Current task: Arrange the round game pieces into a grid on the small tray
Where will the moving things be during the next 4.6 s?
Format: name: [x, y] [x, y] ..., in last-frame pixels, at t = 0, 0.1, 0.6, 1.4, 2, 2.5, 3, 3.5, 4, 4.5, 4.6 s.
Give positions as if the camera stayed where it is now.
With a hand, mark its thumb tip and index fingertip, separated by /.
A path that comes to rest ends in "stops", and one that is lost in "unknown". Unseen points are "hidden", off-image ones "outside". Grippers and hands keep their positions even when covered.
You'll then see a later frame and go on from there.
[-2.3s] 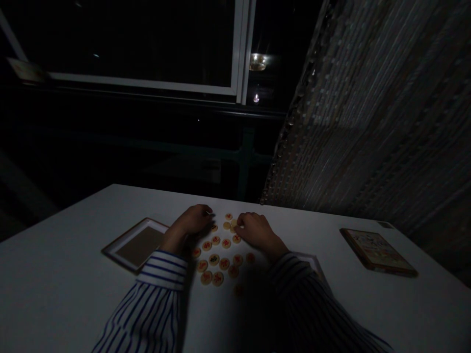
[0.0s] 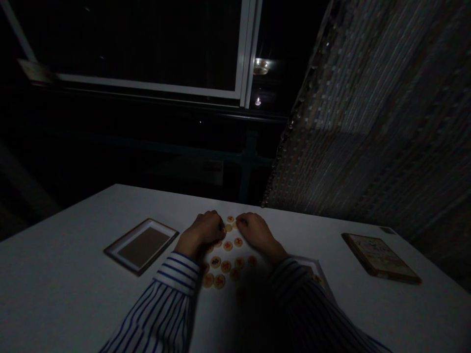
round wooden chess piece: hidden hidden hidden [231, 218] [233, 212] [229, 207] [236, 207] [249, 214] [253, 216] [263, 224] [266, 227]
left hand: [223, 231]/[221, 232] [224, 232]/[222, 233] [222, 233]/[220, 233] [221, 216]/[226, 210] [235, 217]/[236, 206] [232, 213]/[234, 210] [239, 211]/[242, 201] [254, 220]/[256, 214] [258, 222]/[257, 219] [271, 232]/[267, 226] [273, 234]/[270, 228]
right hand: [240, 221]/[235, 221] [240, 222]/[236, 222] [233, 227]/[233, 226] [233, 220]/[231, 223] [235, 211]/[232, 217] [241, 201]/[237, 208] [264, 204]/[257, 208] [280, 232]/[273, 234] [284, 239]/[277, 240] [292, 236]/[283, 236] [293, 235]/[283, 236]

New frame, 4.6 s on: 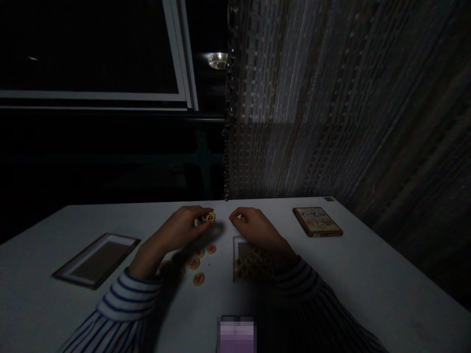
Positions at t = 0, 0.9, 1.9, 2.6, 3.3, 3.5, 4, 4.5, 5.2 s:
round wooden chess piece: [210, 217] [228, 240] [243, 255] [247, 255] stops
left hand: [214, 221]/[217, 217] [234, 242]/[230, 230] [248, 257]/[248, 246] [246, 256]/[250, 247] [244, 254]/[247, 249] [244, 254]/[247, 250] [241, 252]/[244, 248] [242, 253]/[245, 250] [245, 256]/[245, 251]
right hand: [234, 219]/[228, 221] [239, 220]/[232, 223] [253, 256]/[244, 250] stops

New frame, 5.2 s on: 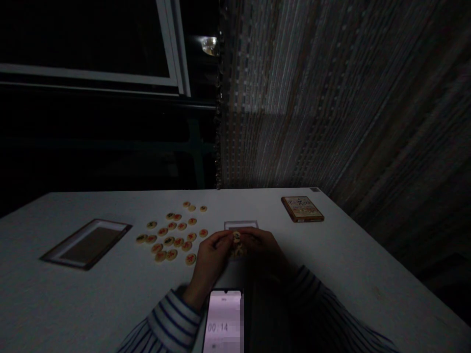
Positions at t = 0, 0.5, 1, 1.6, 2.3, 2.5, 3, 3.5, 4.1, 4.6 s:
round wooden chess piece: [237, 237] [237, 237] [237, 237] [236, 237] [236, 239] [236, 239] [238, 240] [237, 237] [238, 232] [237, 220]
left hand: [234, 236]/[235, 233] [234, 236]/[234, 233] [234, 236]/[235, 233] [235, 236]/[234, 228] [237, 238]/[234, 236] [236, 237]/[235, 237] [235, 237]/[234, 237] [235, 236]/[235, 234] [228, 233]/[230, 232] [221, 239]/[227, 229]
right hand: [241, 237]/[234, 233] [241, 237]/[234, 234] [241, 236]/[236, 232] [240, 238]/[237, 233] [240, 239]/[236, 235] [240, 238]/[236, 235] [240, 238]/[236, 235] [237, 244]/[234, 233] [239, 238]/[236, 229] [240, 225]/[235, 215]

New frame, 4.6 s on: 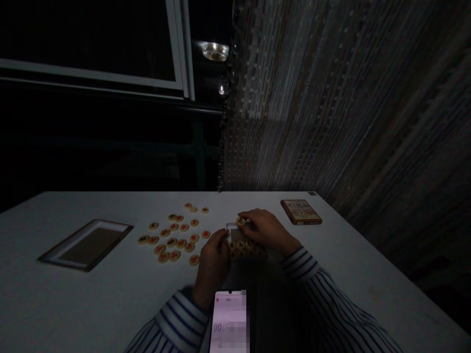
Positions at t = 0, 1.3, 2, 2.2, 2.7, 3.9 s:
round wooden chess piece: [241, 222] [239, 233] stops
right hand: [243, 227]/[239, 216] [242, 235]/[241, 234] [244, 235]/[242, 237] [243, 235]/[242, 237] [244, 235]/[243, 238] [251, 223]/[246, 221]

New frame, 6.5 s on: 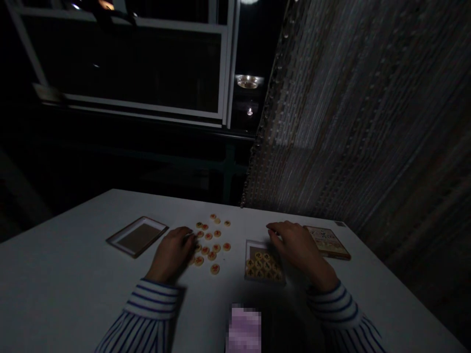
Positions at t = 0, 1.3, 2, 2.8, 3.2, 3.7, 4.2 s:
left hand: [194, 237]/[196, 235] [199, 247]/[200, 246] [199, 247]/[199, 247] [199, 247]/[199, 247] [199, 247]/[199, 245] [202, 241]/[201, 234] [205, 240]/[205, 233]
right hand: [272, 231]/[267, 227] [218, 245]/[213, 236] [217, 247]/[213, 238] [216, 247]/[212, 239] [216, 247]/[212, 239] [217, 247]/[213, 239] [221, 245]/[216, 238]

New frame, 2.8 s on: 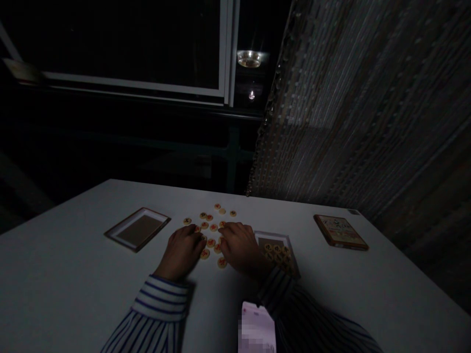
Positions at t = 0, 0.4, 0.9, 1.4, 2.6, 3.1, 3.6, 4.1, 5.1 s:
round wooden chess piece: hidden hidden [204, 231] [207, 229] [230, 238] [233, 235] stops
left hand: [204, 240]/[205, 239] [204, 240]/[204, 237] [207, 234]/[206, 226] [210, 233]/[210, 225] [232, 244]/[232, 236] [236, 241]/[233, 231] stops
right hand: [222, 240]/[218, 231] [223, 240]/[218, 231] [223, 240]/[219, 231] [228, 238]/[222, 230] [236, 236]/[231, 235] stops

